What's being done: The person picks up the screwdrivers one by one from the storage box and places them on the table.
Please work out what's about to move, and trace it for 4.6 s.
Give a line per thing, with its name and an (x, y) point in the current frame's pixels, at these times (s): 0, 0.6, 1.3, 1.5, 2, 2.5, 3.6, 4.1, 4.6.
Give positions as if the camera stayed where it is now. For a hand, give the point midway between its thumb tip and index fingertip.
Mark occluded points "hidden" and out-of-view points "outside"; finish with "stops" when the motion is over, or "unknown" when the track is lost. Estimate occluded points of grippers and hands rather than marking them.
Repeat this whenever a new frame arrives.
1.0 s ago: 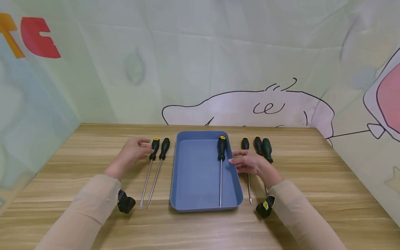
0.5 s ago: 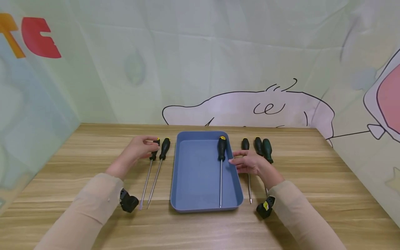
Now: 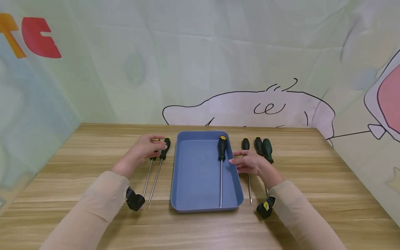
left hand: (160, 142) (167, 141) (178, 142) (180, 142) (191, 143) (200, 145) (213, 154) (215, 156) (215, 158)

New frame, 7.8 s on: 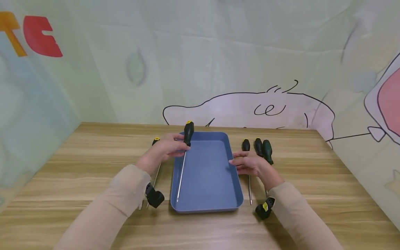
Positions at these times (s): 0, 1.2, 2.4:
long screwdriver with black and yellow handle: (185, 155) (146, 160) (142, 167)
left hand: (180, 143) (142, 150) (139, 156)

